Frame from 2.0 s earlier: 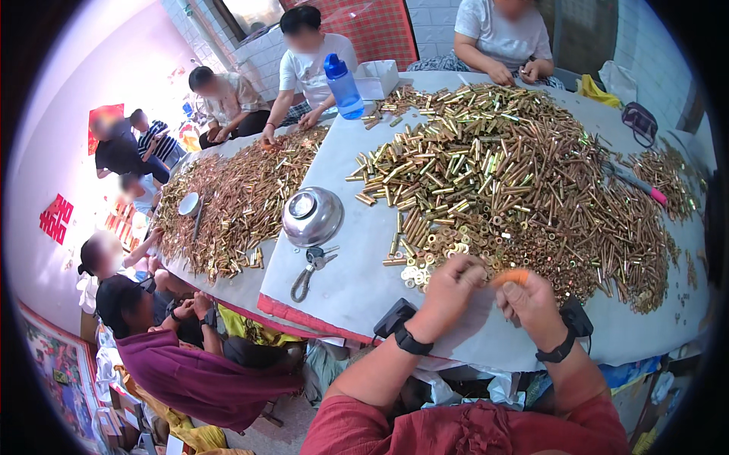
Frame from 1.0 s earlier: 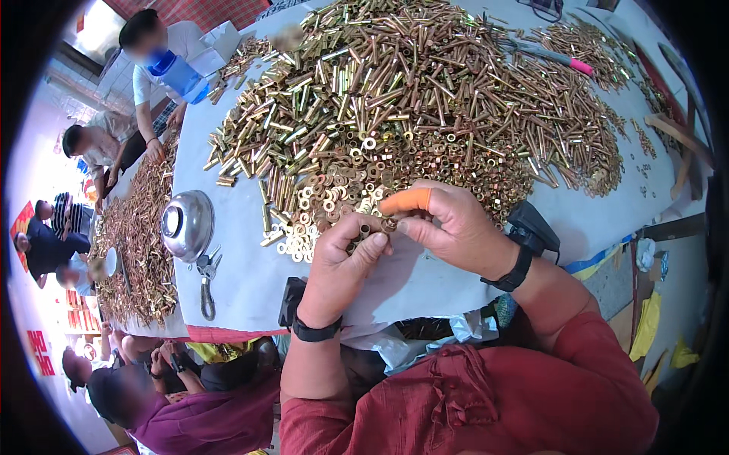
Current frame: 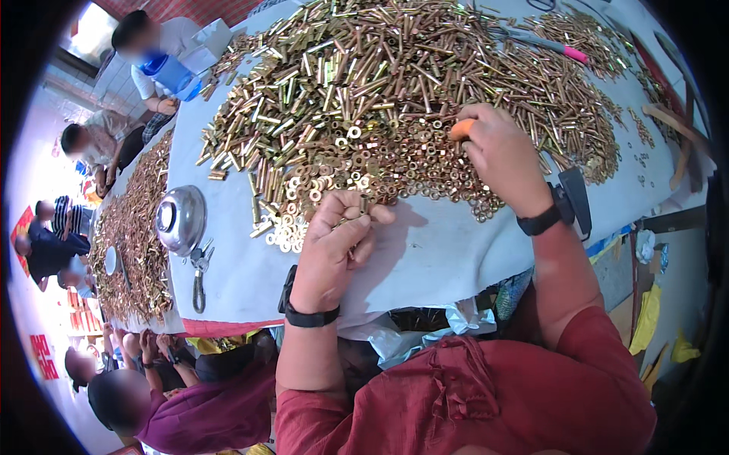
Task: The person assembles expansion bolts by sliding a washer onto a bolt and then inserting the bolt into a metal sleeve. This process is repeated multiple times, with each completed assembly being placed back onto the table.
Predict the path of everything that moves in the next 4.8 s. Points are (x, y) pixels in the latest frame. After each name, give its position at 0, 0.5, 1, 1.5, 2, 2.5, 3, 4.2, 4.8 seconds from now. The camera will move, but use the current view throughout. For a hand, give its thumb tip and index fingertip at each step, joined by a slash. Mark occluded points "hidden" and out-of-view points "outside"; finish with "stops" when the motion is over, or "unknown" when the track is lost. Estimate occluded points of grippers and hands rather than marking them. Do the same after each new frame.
brass expansion bolt with sleeve: hidden (376, 206) (363, 206) (354, 214) (341, 209) (335, 206) (355, 208) (357, 214) (370, 215)
left hand: (363, 217)/(361, 205) (357, 213)/(354, 186) (346, 201)/(340, 188) (345, 207)/(346, 208) (331, 211)/(339, 201) (333, 212)/(339, 208) (352, 215)/(356, 214) (356, 221)/(355, 222) (370, 225)/(368, 223)
right hand: (469, 142)/(463, 135) (413, 190)/(402, 171) (386, 217)/(378, 202) (382, 220)/(377, 181) (397, 206)/(398, 197) (391, 225)/(385, 209) (397, 221)/(396, 210) (394, 227)/(392, 211) (392, 213)/(381, 198)

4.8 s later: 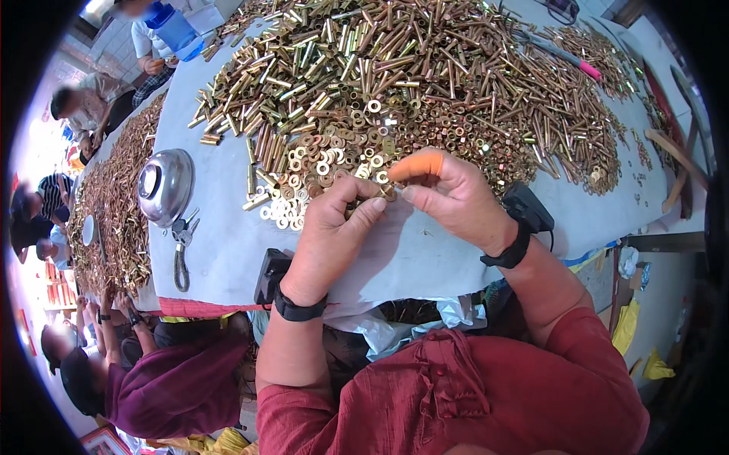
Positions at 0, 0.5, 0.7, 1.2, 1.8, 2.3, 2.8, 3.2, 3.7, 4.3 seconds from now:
brass sleeve: hidden hidden hidden hidden (365, 204) (348, 181) (352, 182) (365, 186) (333, 188) (368, 206)
threaded bolt: hidden hidden hidden hidden (479, 120) (410, 155) (378, 197) (379, 198) (327, 177) (375, 196)
brass sleeve: hidden hidden hidden hidden (362, 221) (339, 186) (339, 186) (346, 186) (311, 179) (360, 197)
brass washer: (386, 192) (396, 203) (394, 199) (391, 194) hidden hidden hidden hidden hidden hidden
brass hex nut: (398, 188) (400, 202) (398, 198) (394, 195) hidden hidden hidden hidden hidden hidden
left hand: (382, 205)/(379, 204) (392, 214)/(387, 211) (391, 211)/(388, 209) (385, 200)/(384, 200) (359, 183)/(377, 161) (343, 185)/(343, 156) (341, 176)/(350, 170) (351, 180)/(369, 174) (322, 172)/(334, 179) (372, 211)/(368, 209)
right hand: (406, 195)/(396, 178) (405, 204)/(413, 191) (403, 192)/(408, 191) (417, 173)/(404, 179) (489, 126)/(487, 111) (420, 170)/(405, 141) (400, 216)/(386, 199) (394, 216)/(382, 161) (390, 211)/(389, 193) (408, 198)/(412, 186)

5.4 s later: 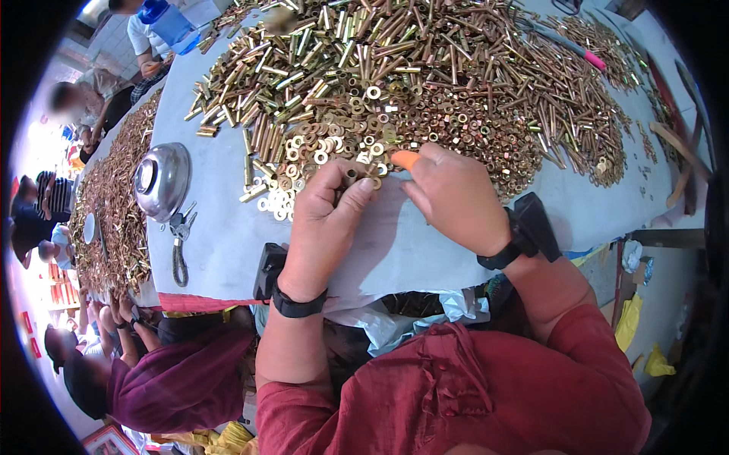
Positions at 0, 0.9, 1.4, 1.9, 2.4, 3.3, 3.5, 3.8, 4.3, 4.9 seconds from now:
brass sleeve: (367, 182) hidden hidden hidden hidden (371, 180) (410, 291) hidden hidden hidden
threaded bolt: (374, 182) (400, 179) (402, 188) (402, 186) (393, 186) (376, 186) (421, 296) hidden hidden hidden
brass sleeve: (351, 175) hidden hidden hidden hidden (354, 183) (407, 261) (380, 183) (392, 189) (371, 176)
threaded bolt: hidden hidden hidden hidden hidden hidden (479, 82) (466, 94) (417, 163) (387, 180)
brass hex nut: hidden (411, 173) (408, 185) (409, 181) (399, 184) (380, 189) (432, 301) hidden hidden hidden
left hand: (371, 186)/(369, 183) (395, 192)/(385, 184) (397, 198)/(383, 187) (402, 200)/(390, 191) (396, 198)/(391, 183) (376, 197)/(375, 196) (405, 260)/(409, 255) (385, 200)/(397, 176) (389, 198)/(387, 186) (359, 177)/(363, 162)
right hand: (413, 183)/(411, 166) (416, 163)/(408, 165) (421, 185)/(415, 174) (411, 180)/(419, 174) (412, 176)/(410, 169) (418, 175)/(402, 168) (489, 109)/(489, 92) (489, 106)/(487, 88) (421, 158)/(421, 132) (397, 192)/(396, 177)

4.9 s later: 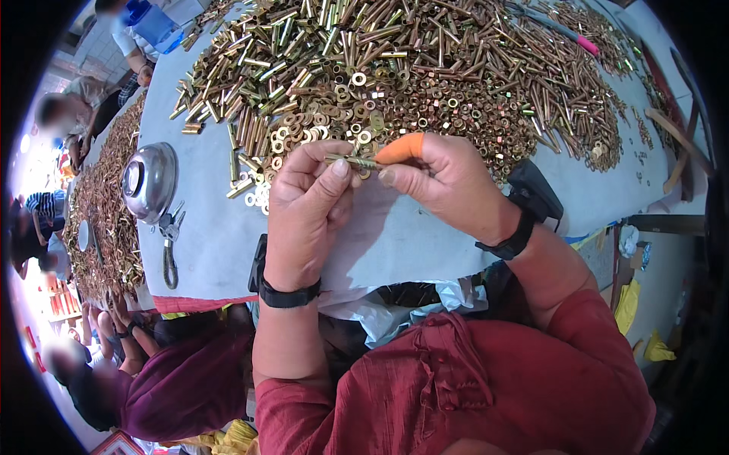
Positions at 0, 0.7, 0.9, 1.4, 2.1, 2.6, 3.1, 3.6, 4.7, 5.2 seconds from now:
brass sleeve: (355, 162) (360, 167) (365, 177) (352, 172) hidden hidden hidden hidden hidden hidden
threaded bolt: (371, 165) (369, 164) (372, 172) (360, 172) (366, 172) (398, 170) (385, 164) (371, 159) hidden hidden
brass sleeve: hidden hidden hidden hidden hidden hidden hidden hidden (350, 178) (325, 170)
threaded bolt: hidden hidden hidden hidden hidden hidden hidden hidden (450, 70) (365, 194)
brass washer: hidden (383, 161) (377, 168) (360, 173) (366, 172) (368, 167) (370, 162) (372, 157) hidden hidden
brass hex nut: hidden hidden hidden (381, 157) (373, 169) (406, 164) (391, 160) (375, 156) hidden hidden
left hand: (342, 163)/(346, 148) (360, 174)/(367, 168) (376, 186)/(374, 180) (356, 177)/(358, 175) (364, 186)/(368, 181) (391, 185)/(386, 177) (391, 174)/(389, 168) (368, 172)/(369, 171) (356, 199)/(329, 129) (317, 166)/(315, 133)
right hand: (383, 177)/(382, 162) (393, 162)/(395, 151) (389, 164)/(385, 153) (386, 173)/(382, 153) (388, 172)/(377, 156) (405, 155)/(409, 158) (414, 146)/(407, 139) (398, 155)/(381, 143) (472, 82)/(464, 62) (383, 195)/(373, 174)

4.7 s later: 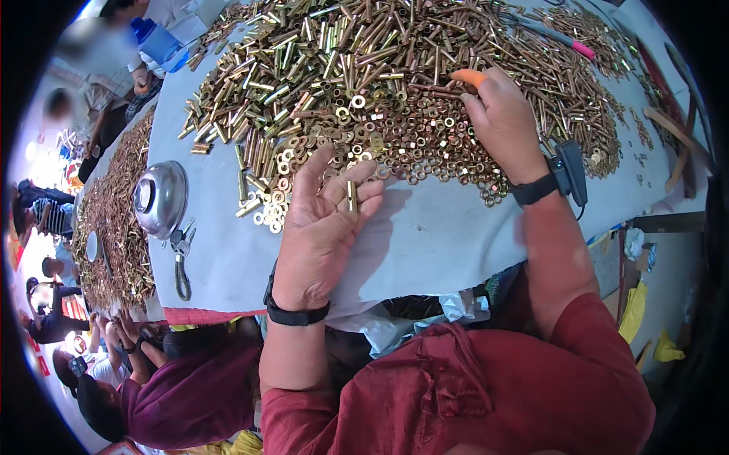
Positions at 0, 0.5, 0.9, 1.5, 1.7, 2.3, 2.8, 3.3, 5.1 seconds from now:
brass sleeve: (352, 197) (329, 189) (326, 184) (328, 177) (324, 181) hidden hidden hidden hidden
threaded bolt: (447, 88) (366, 213) (354, 204) (373, 184) (368, 181) (343, 190) (382, 177) (382, 180) (374, 197)
left hand: (358, 216)/(332, 150) (321, 186)/(319, 155) (314, 184)/(315, 160) (309, 179)/(314, 163) (309, 178)/(315, 172) (299, 170)/(311, 174) (370, 187)/(371, 181) (380, 189)/(380, 191) (368, 205)/(365, 197)
right hand: (467, 98)/(460, 79) (382, 213)/(373, 194) (375, 215)/(369, 199) (385, 196)/(384, 175) (378, 193)/(383, 175) (374, 205)/(374, 184) (394, 165)/(396, 158) (394, 183)/(391, 173) (389, 198)/(380, 181)

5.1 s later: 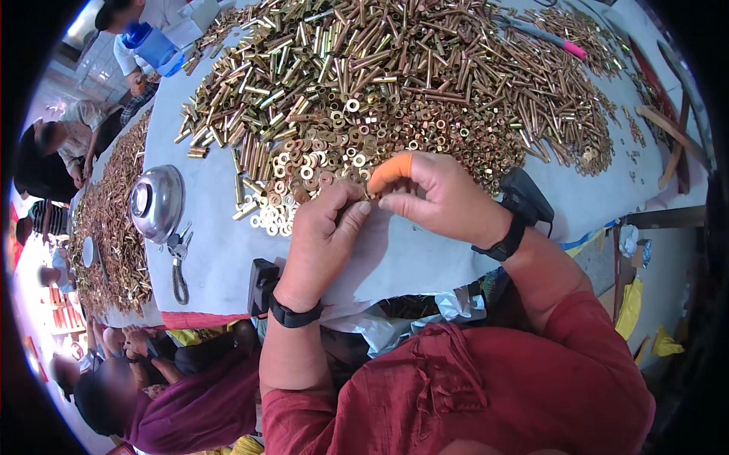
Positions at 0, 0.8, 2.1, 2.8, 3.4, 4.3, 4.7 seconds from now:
threaded bolt: (369, 200) (379, 208) (337, 192) (353, 201) (357, 196) (363, 199) (365, 202)
brass washer: (374, 197) (381, 207) hidden (355, 200) (360, 196) (366, 197) (367, 200)
left hand: (363, 208)/(361, 200) (375, 218)/(373, 212) (333, 190)/(335, 192) (353, 213)/(348, 210) (356, 204)/(353, 204) (362, 209)/(358, 209) (364, 216)/(356, 210)
right hand: (384, 201)/(375, 184) (387, 205)/(391, 189) (373, 203)/(365, 183) (371, 198)/(360, 187) (381, 172)/(376, 184) (376, 195)/(368, 183) (374, 200)/(369, 187)

